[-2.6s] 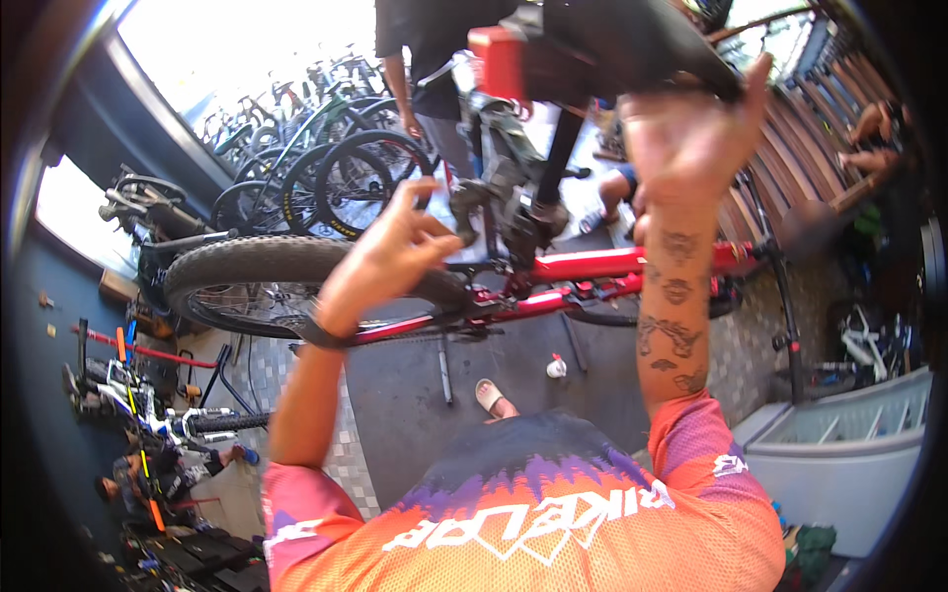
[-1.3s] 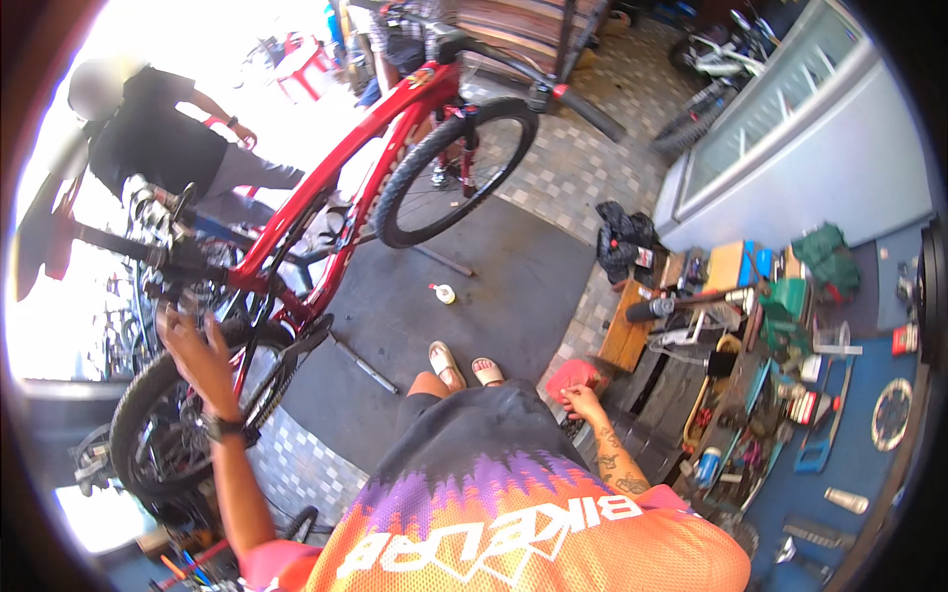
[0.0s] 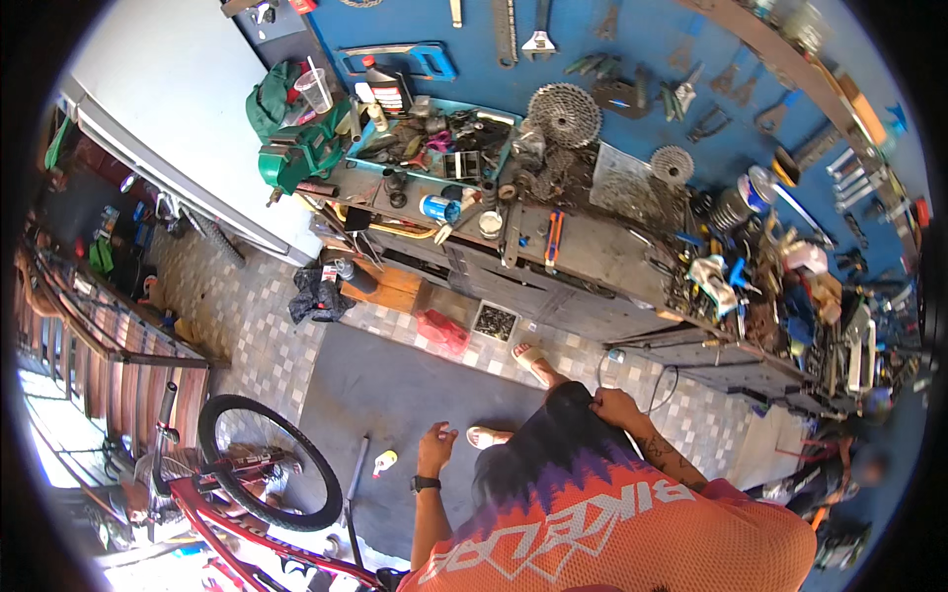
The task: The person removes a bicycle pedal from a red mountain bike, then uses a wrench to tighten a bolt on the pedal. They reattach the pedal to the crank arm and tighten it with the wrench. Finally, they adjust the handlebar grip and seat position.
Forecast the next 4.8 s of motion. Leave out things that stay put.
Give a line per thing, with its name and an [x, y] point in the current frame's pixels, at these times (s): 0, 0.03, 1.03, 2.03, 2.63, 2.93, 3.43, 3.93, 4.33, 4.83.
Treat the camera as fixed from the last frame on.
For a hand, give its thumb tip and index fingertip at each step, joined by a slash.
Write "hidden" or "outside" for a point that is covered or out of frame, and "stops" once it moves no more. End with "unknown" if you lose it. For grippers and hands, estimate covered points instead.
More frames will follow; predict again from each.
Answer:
black platform pedal: hidden hidden hidden [805, 315] [805, 315] [803, 313] [807, 344] [795, 358] [769, 369] [738, 304]
black platform pedal: hidden hidden hidden hidden hidden hidden [802, 307] [812, 314] [779, 368] [739, 318]
left hand: [456, 428]/[444, 420] [456, 427]/[445, 420] [505, 352]/[491, 328] [560, 401]/[552, 374] [701, 417]/[695, 413] [790, 392]/[787, 386] [809, 345]/[804, 335] [797, 358]/[788, 340] [777, 367]/[753, 350] [743, 313]/[730, 294]
right hand: [589, 408]/[597, 405] [588, 403]/[596, 399] [620, 354]/[627, 340] [644, 449]/[652, 440] [807, 336]/[810, 336] [801, 326]/[810, 325] [802, 316]/[806, 310] [810, 322]/[814, 313] [789, 367]/[791, 358] [764, 304]/[764, 301]

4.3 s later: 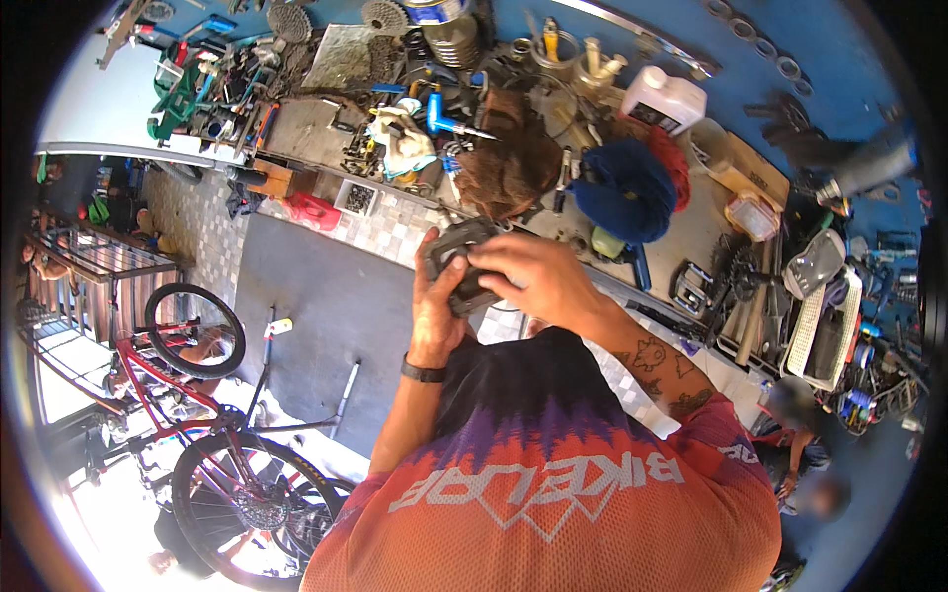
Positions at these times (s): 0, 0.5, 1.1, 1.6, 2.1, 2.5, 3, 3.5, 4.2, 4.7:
black platform pedal: [456, 263] [404, 161] [454, 140] [448, 143] [437, 159] [458, 187] [467, 187] [474, 182] [482, 188] [331, 194]
black platform pedal: [471, 266] [408, 180] [456, 159] [451, 161] [421, 172] [454, 203] [465, 203] [471, 203] [473, 213] [334, 209]
dirty brown rag: [507, 160] [492, 169] [503, 165] [501, 162] [498, 160] [496, 162] [501, 158] [503, 154] [514, 146] [486, 176]
left hand: [460, 261]/[437, 228] [406, 173]/[401, 149] [458, 154]/[448, 130] [452, 156]/[439, 133] [418, 165]/[420, 149] [464, 197]/[466, 171] [469, 206]/[468, 172] [480, 198]/[483, 159] [472, 200]/[477, 164] [309, 205]/[323, 185]
right hand: [492, 270]/[490, 252] [513, 163]/[517, 159] [511, 161]/[516, 157] [503, 161]/[506, 155] [509, 155]/[509, 142] [487, 158]/[486, 149] [488, 164]/[496, 167] [507, 167]/[503, 159] [511, 165]/[507, 152] [444, 143]/[446, 133]

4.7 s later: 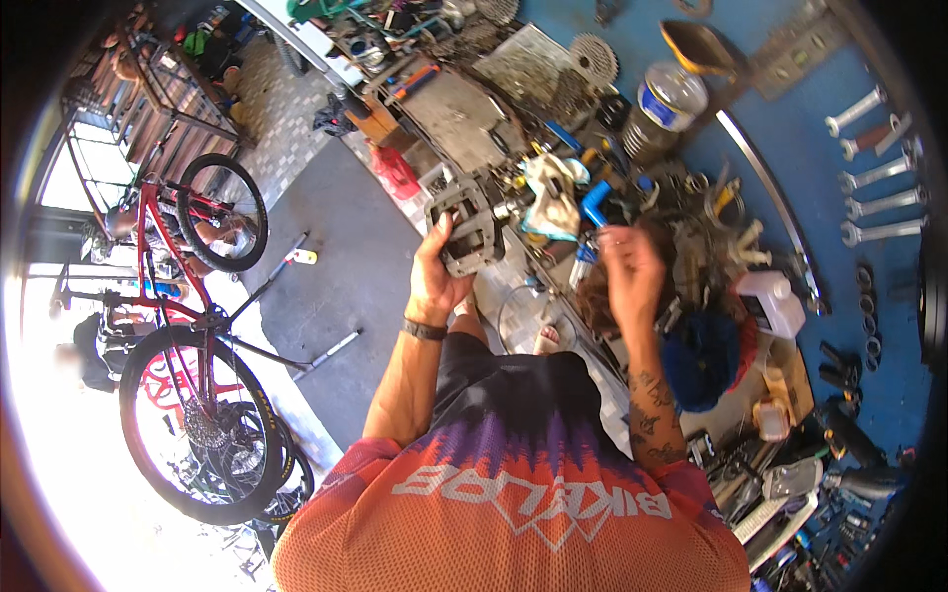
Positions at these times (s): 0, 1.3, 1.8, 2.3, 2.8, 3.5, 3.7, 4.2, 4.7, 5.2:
black platform pedal: [468, 216] [326, 152] [337, 139] [345, 141] [338, 141] [304, 151] [296, 152] [285, 129] [278, 133] [277, 134]
black platform pedal: [464, 234] [320, 162] [329, 148] [336, 150] [331, 153] [301, 162] [293, 163] [281, 139] [275, 142] [272, 143]
white and teal cloth: [552, 195] [556, 179] [636, 239] [688, 322] hidden hidden hidden hidden hidden hidden
left hand: [443, 216]/[462, 198] [314, 150]/[321, 148] [323, 137]/[331, 135] [331, 137]/[341, 135] [327, 142]/[337, 137] [297, 152]/[303, 149] [288, 154]/[294, 151] [277, 132]/[284, 127] [272, 133]/[279, 131] [269, 134]/[278, 132]
right hand: [602, 242]/[605, 231] [555, 209]/[581, 192] [670, 269]/[679, 276] [692, 335]/[699, 344] [679, 307]/[692, 312] [412, 57]/[419, 68] [363, 87]/[373, 84] [361, 67]/[367, 36] [355, 56]/[361, 40] [361, 64]/[376, 58]

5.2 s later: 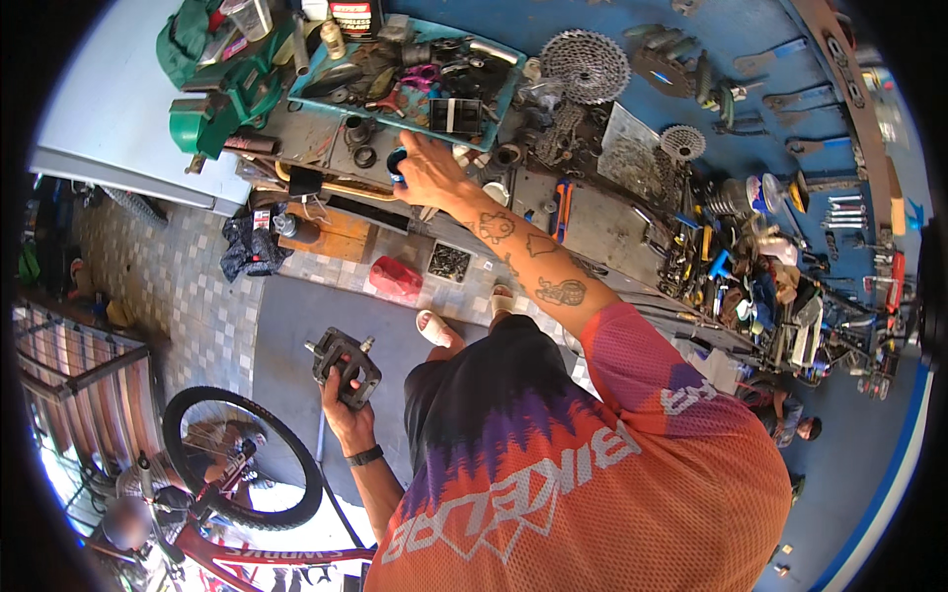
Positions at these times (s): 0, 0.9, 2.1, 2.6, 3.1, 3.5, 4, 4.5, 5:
black platform pedal: [341, 360] [341, 355] [353, 309] [432, 344] [434, 350] [414, 343] [413, 336] [461, 349] [458, 353]
black platform pedal: [348, 376] [342, 369] [381, 349] [447, 389] [448, 394] [438, 385] [436, 377] [468, 394] [468, 400]
left hand: [331, 370]/[332, 354] [324, 363]/[330, 352] [353, 332]/[337, 311] [430, 375]/[409, 336] [437, 379]/[417, 342] [418, 373]/[398, 334] [411, 366]/[394, 329] [451, 383]/[438, 332] [453, 389]/[441, 340]
right hand: [399, 193]/[413, 173] [388, 194]/[403, 174] [477, 305]/[457, 291] [439, 274]/[412, 272] [449, 275]/[431, 281] [485, 314]/[466, 294] [518, 390]/[508, 360] [509, 289]/[467, 281] [473, 291]/[447, 288]

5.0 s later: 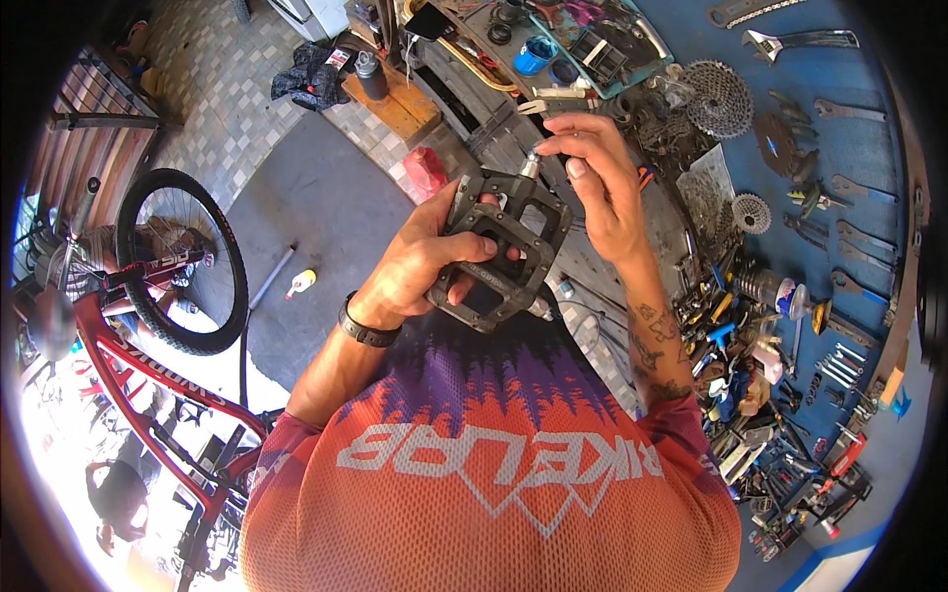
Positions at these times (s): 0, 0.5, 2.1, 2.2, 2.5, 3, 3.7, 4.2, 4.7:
black platform pedal: [512, 216] [496, 205] [415, 168] [413, 166] [420, 168] [428, 172] [508, 211] [513, 216] [516, 245]
black platform pedal: [492, 271] [476, 257] [422, 226] [422, 229] [430, 235] [433, 235] [484, 272] [471, 275] [448, 304]
left hand: [489, 246]/[499, 198] [472, 235]/[479, 189] [399, 204]/[403, 160] [399, 208]/[399, 161] [409, 220]/[391, 164] [414, 217]/[401, 163] [467, 253]/[485, 177] [455, 249]/[488, 200] [443, 258]/[495, 221]
right hand: [574, 160]/[546, 148] [553, 85]/[550, 64] [531, 237]/[519, 214] [537, 235]/[521, 209] [548, 247]/[517, 233] [558, 253]/[525, 237] [562, 145]/[518, 130] [569, 136]/[533, 137] [598, 167]/[560, 170]

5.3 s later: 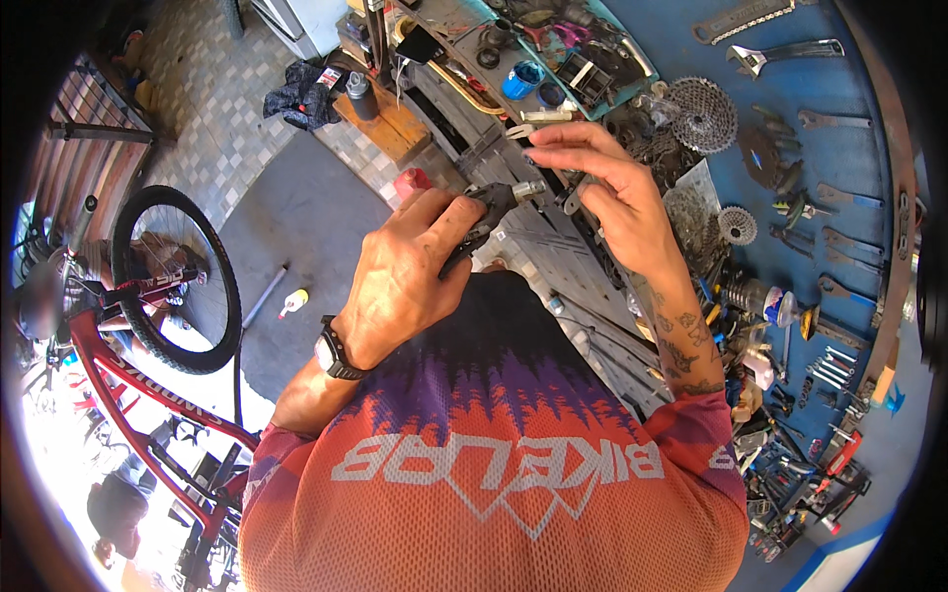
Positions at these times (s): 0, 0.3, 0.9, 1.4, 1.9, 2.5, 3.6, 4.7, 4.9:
black platform pedal: [477, 212] [472, 215] [477, 223] [471, 235] [412, 219] [388, 209] [616, 275] [582, 340] [596, 347]
black platform pedal: [461, 249] [455, 252] [459, 260] [459, 277] [406, 267] [388, 259] [604, 294] [573, 360] [587, 366]
dirty brown rag: [736, 392] [736, 392] [736, 392] [736, 392] hidden hidden [715, 380] stops
left hand: [454, 254]/[474, 208] [450, 257]/[470, 211] [449, 262]/[471, 220] [448, 269]/[457, 225] [395, 251]/[398, 205] [369, 240]/[369, 196] [613, 275]/[613, 264] [574, 348]/[582, 332] [588, 355]/[596, 340]
right hand: [591, 190]/[536, 156] [595, 204]/[538, 174] [578, 194]/[537, 183] [586, 199]/[536, 203] [527, 92]/[534, 73] [533, 85]/[539, 84] [683, 378]/[695, 371] [687, 379]/[695, 377] [693, 378]/[698, 375]

